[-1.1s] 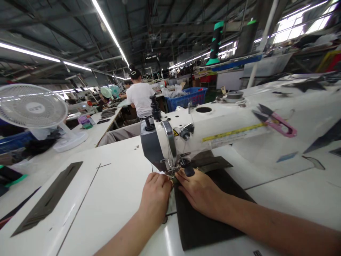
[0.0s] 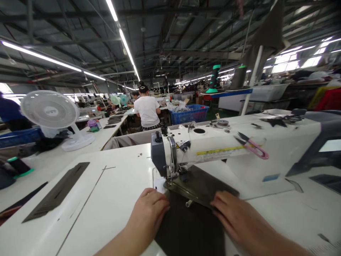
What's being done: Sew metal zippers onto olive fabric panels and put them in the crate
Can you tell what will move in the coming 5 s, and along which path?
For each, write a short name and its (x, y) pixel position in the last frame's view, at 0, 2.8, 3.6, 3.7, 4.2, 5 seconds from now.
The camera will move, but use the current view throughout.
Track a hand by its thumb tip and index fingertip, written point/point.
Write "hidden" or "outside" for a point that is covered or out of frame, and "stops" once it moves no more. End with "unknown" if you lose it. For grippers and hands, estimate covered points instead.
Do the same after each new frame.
olive fabric panel with metal zipper: (193, 208) (202, 201) (204, 223) (204, 222) (203, 227) (203, 236)
left hand: (169, 204)/(174, 207) (165, 207)/(171, 212) (173, 223)/(180, 225) (173, 222)/(180, 225) (171, 227)/(182, 213) (174, 236)/(182, 217)
right hand: (216, 207)/(211, 209) (197, 192)/(193, 191) (202, 175)/(206, 179) (204, 176)/(209, 180) (199, 175)/(199, 178) (186, 199)/(181, 199)

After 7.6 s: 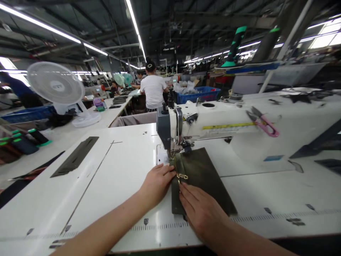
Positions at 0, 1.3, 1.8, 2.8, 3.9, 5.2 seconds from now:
olive fabric panel with metal zipper: (196, 179) (195, 169) (193, 160) (193, 158) (195, 148) (193, 152)
left hand: (171, 177)/(178, 174) (171, 171)/(178, 169) (171, 167)/(178, 162) (168, 176)/(177, 168) (169, 170)/(170, 162) (169, 166)/(173, 169)
right hand: (186, 204)/(177, 195) (183, 188)/(175, 184) (182, 178)/(173, 173) (177, 182)/(174, 166) (178, 160)/(178, 166) (182, 165)/(174, 163)

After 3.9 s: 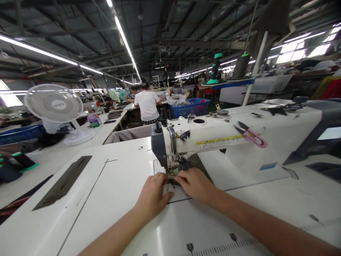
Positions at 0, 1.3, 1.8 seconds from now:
left hand: (169, 190)/(169, 181) (168, 186)/(172, 188) (168, 180)/(171, 182)
right hand: (177, 178)/(177, 184) (182, 183)/(173, 181) (179, 177)/(174, 181)

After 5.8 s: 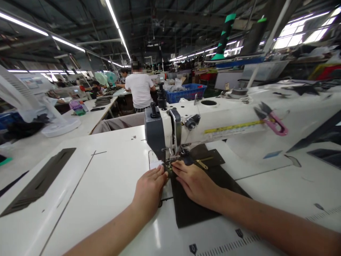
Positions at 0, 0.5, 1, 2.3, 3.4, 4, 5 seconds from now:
olive fabric panel with metal zipper: (204, 208) (209, 179) (206, 176) (227, 200) (181, 237) (179, 255) outside
left hand: (166, 178)/(170, 176) (167, 177)/(170, 175) (166, 172)/(168, 175) (193, 225)/(191, 205) outside outside/(137, 213) outside/(135, 230)
right hand: (179, 177)/(171, 171) (179, 174)/(172, 173) (178, 171)/(172, 172) (202, 221)/(201, 186) (193, 174)/(196, 174) outside/(202, 200) outside/(213, 225)

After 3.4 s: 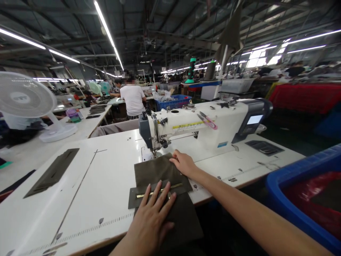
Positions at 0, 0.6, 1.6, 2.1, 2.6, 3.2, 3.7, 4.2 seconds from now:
olive fabric panel with metal zipper: (163, 192) (160, 198) (160, 203) (159, 208) (159, 211) (155, 208) (154, 206) (150, 204)
left hand: (168, 222)/(179, 195) (138, 211)/(135, 179) (140, 219)/(134, 188) (128, 205)/(123, 213) (132, 239)/(133, 210) (128, 204)/(130, 188) (123, 205)/(122, 193) (122, 200)/(120, 194)
right hand: (172, 158)/(174, 158) (175, 200)/(176, 170) (187, 211)/(181, 183) (183, 195)/(186, 190) (188, 215)/(181, 203) (170, 182)/(169, 177) (174, 181)/(169, 177) (170, 178)/(167, 177)

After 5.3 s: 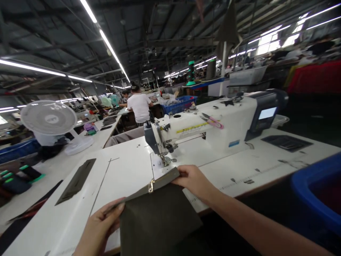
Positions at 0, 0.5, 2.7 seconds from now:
olive fabric panel with metal zipper: (155, 210) (138, 201) (122, 221)
left hand: (127, 205)/(127, 199) (129, 193)/(122, 201) (106, 195)/(119, 194)
right hand: (168, 180)/(168, 181) (153, 169)/(157, 172) (130, 200)/(124, 197)

